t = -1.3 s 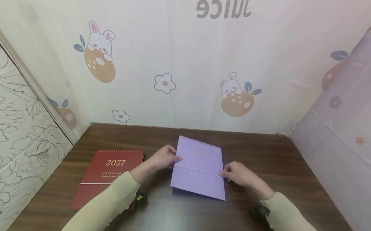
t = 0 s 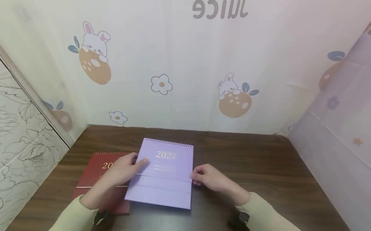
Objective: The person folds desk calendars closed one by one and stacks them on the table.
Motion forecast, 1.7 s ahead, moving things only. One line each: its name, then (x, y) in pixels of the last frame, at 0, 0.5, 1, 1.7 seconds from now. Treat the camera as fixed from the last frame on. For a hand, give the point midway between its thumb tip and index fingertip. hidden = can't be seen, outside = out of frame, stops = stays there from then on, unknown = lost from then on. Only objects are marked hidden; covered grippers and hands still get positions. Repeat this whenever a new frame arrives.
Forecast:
purple desk calendar: (163, 173) (131, 175) (114, 178) (108, 181)
left hand: (149, 159) (117, 162) (98, 167) (93, 171)
right hand: (197, 180) (165, 181) (148, 182) (141, 185)

